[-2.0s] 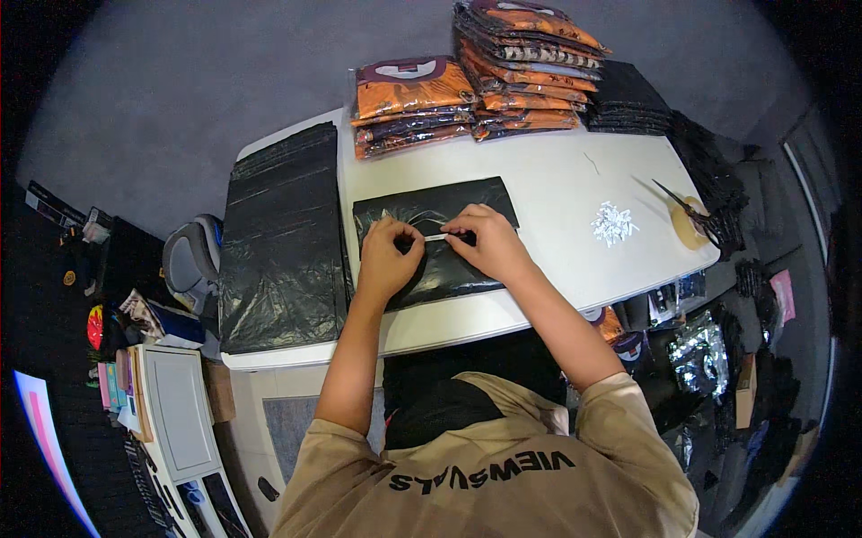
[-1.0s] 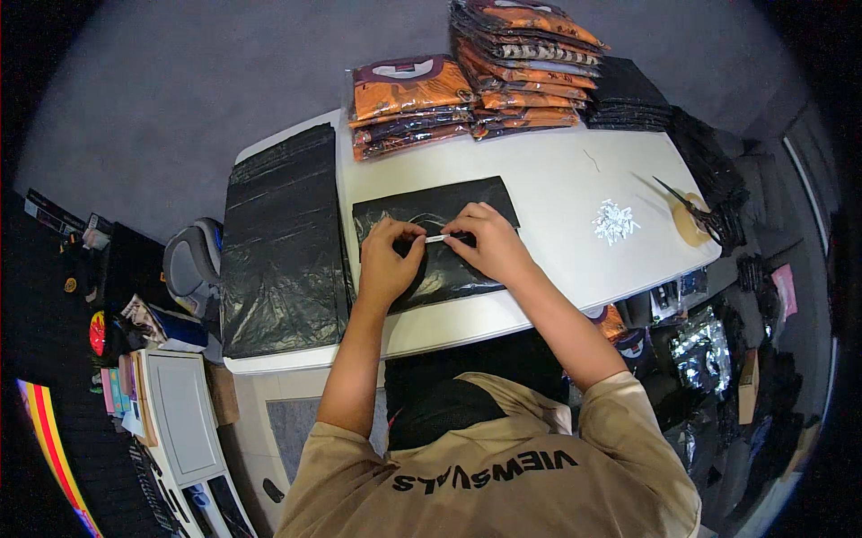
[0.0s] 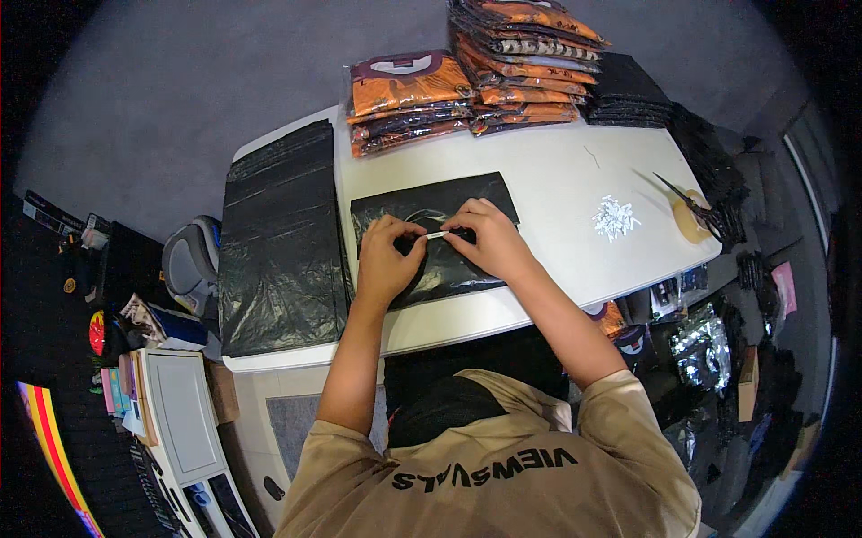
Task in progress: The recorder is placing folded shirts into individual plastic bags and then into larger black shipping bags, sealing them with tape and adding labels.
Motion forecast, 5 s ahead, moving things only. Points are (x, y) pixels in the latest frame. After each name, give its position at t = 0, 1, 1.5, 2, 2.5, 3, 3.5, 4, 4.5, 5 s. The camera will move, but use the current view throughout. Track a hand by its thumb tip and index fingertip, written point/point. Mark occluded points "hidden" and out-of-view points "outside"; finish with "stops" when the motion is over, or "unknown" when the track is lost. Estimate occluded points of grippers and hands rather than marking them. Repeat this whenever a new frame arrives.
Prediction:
piece of clear tape: hidden hidden hidden hidden hidden (669, 274) (671, 273) (676, 278) (669, 277) (624, 231)
left hand: (422, 241)/(420, 231) (422, 241)/(421, 231) (382, 216)/(380, 212) (433, 281)/(442, 299) (632, 272)/(642, 250) (666, 276)/(675, 261) (667, 269)/(673, 265) (670, 276)/(675, 273) (674, 275)/(678, 274) (616, 233)/(624, 212)
right hand: (451, 238)/(449, 229) (453, 239)/(451, 229) (464, 223)/(467, 216) (517, 246)/(520, 266) (656, 302)/(603, 261) (651, 291)/(667, 278) (643, 288)/(671, 276) (640, 291)/(673, 277) (641, 295)/(672, 277) (632, 240)/(629, 225)

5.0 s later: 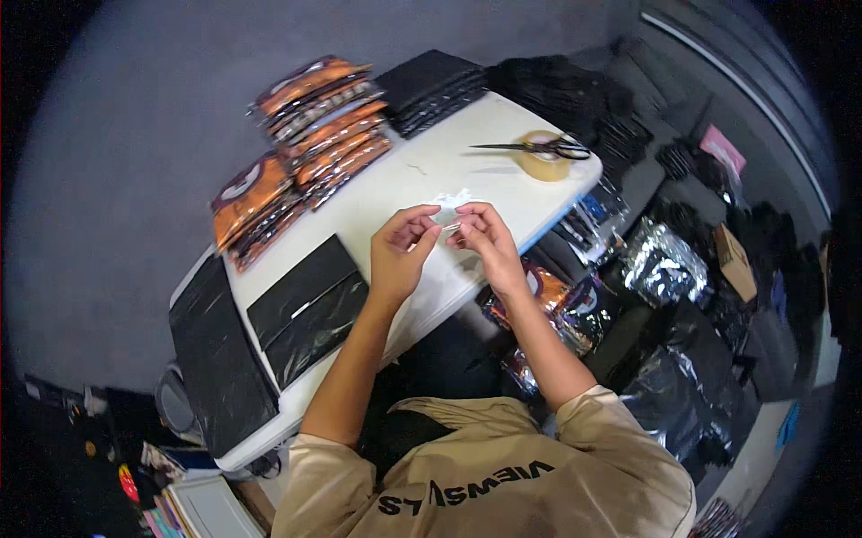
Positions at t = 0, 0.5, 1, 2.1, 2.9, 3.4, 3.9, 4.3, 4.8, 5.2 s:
piece of clear tape: (448, 222) (296, 252) (301, 265) (300, 267) (301, 271) (289, 273) (287, 271) (281, 275) (288, 272) (289, 273)
left hand: (439, 230)/(436, 206) (292, 256)/(281, 237) (296, 278)/(289, 257) (296, 276)/(289, 261) (295, 273)/(288, 261) (276, 269)/(274, 267) (277, 270)/(279, 269) (270, 271)/(271, 270) (278, 273)/(278, 271) (282, 274)/(280, 272)
right hand: (460, 225)/(458, 212) (302, 247)/(299, 237) (306, 265)/(306, 255) (302, 261)/(306, 258) (302, 264)/(305, 262) (297, 270)/(296, 263) (300, 279)/(289, 253) (304, 273)/(295, 244) (301, 281)/(291, 264) (300, 281)/(290, 264)

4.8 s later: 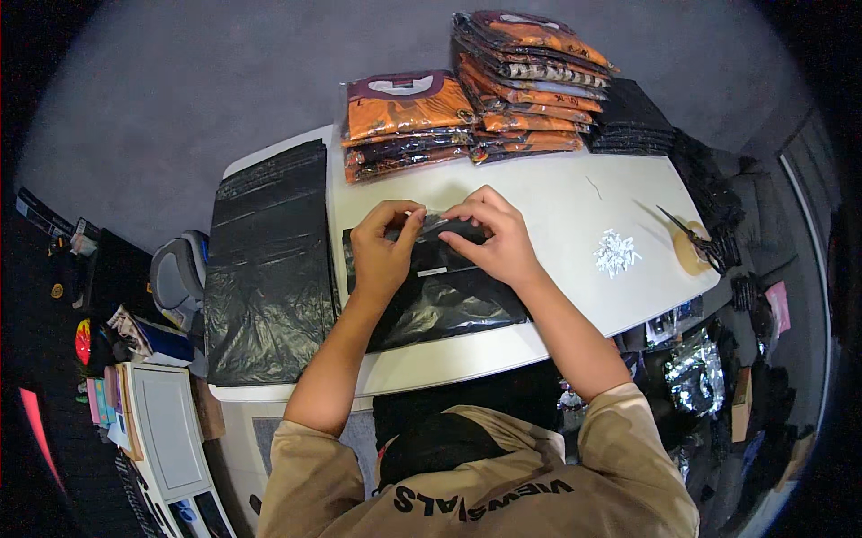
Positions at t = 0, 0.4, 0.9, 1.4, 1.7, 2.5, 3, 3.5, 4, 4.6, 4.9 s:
piece of clear tape: (432, 219) (433, 221) (432, 224) (430, 224) (430, 226) (430, 252) (430, 266) (430, 271) stops
left hand: (418, 212)/(416, 209) (419, 215)/(415, 212) (423, 220)/(418, 215) (416, 215)/(414, 214) (418, 213)/(415, 214) (416, 242)/(412, 241) (417, 259)/(414, 252) (418, 264)/(415, 256) (420, 266)/(416, 261) (413, 264)/(407, 243) (413, 289)/(430, 268)
right hand: (445, 238)/(446, 213) (446, 239)/(449, 215) (447, 239)/(447, 225) (447, 241)/(443, 228) (448, 241)/(449, 232) (450, 271)/(449, 263) (452, 279)/(451, 271) (448, 284)/(452, 279) (448, 286)/(449, 279) stops

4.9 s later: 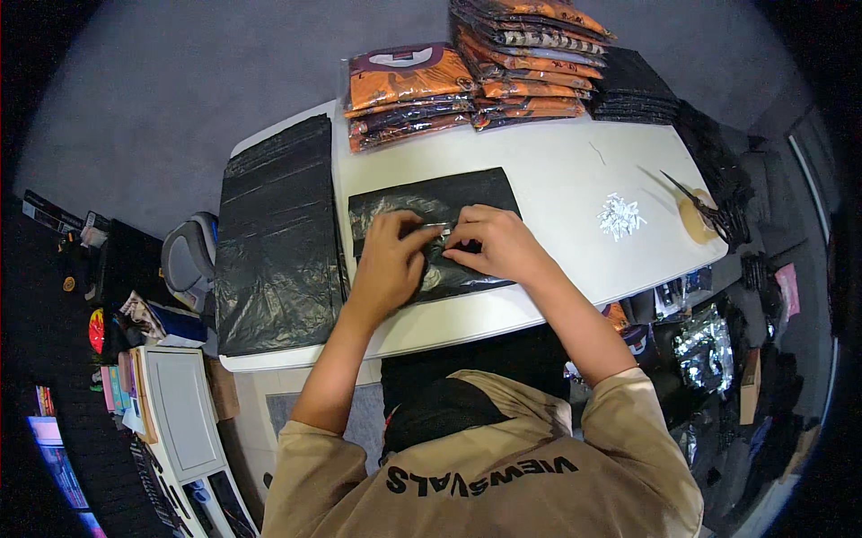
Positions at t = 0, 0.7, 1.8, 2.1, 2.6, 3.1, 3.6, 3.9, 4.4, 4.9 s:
black plastic-wrapped package: (436, 235) (436, 235) (436, 235) (436, 235) (436, 235) (436, 235) (435, 231) (430, 232) (450, 206) (455, 250)
left hand: (417, 251)/(433, 229) (420, 259)/(420, 242) (421, 212)/(407, 197) (434, 208)/(413, 177) (373, 223)/(349, 193) (370, 223)/(348, 245) (367, 233)/(352, 246) (366, 205)/(354, 227) (516, 141)/(488, 147) (483, 198)/(461, 198)
right hand: (453, 252)/(455, 242) (454, 243)/(454, 231) (452, 218)/(453, 204) (437, 217)/(438, 175) (489, 209)/(501, 170) (496, 234)/(504, 194) (508, 230)/(514, 195) (468, 232)/(476, 198) (407, 252)/(389, 236) (379, 322)/(350, 333)

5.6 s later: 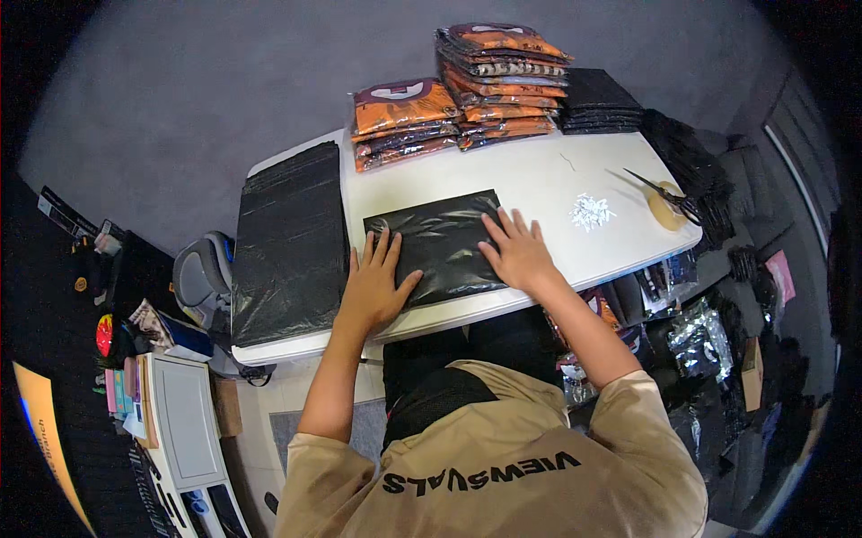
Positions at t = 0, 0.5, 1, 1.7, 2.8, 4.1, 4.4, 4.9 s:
black plastic-wrapped package: (436, 250) (436, 250) (436, 250) (436, 250) (439, 239) (446, 230) (449, 241) (447, 239)
left hand: (417, 273)/(396, 234) (433, 240)/(408, 209) (457, 241)/(432, 203) unknown
right hand: (479, 247)/(483, 216) (443, 237)/(453, 201) (452, 229)/(456, 198) (435, 242)/(443, 207) (490, 178)/(494, 180) (504, 176)/(508, 185) (505, 201)/(516, 209) (507, 203)/(516, 210)

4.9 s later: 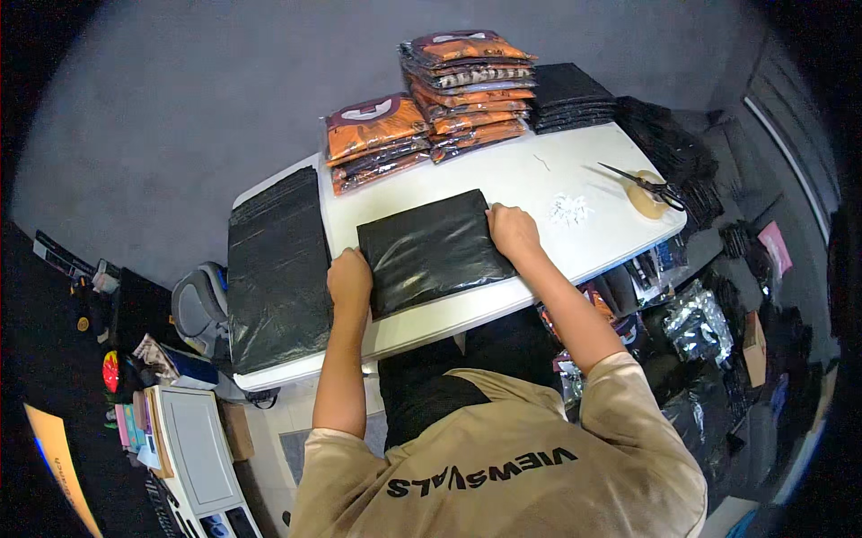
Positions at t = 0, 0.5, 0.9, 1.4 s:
black plastic-wrapped package: (431, 253) (440, 241) (579, 124) (576, 89)
left hand: (358, 245)/(353, 262) (365, 246)/(369, 259) (503, 105)/(506, 118) (536, 78)/(540, 90)
right hand: (487, 211)/(497, 217) (493, 217)/(503, 224) (629, 116)/(629, 123) (610, 76)/(614, 83)

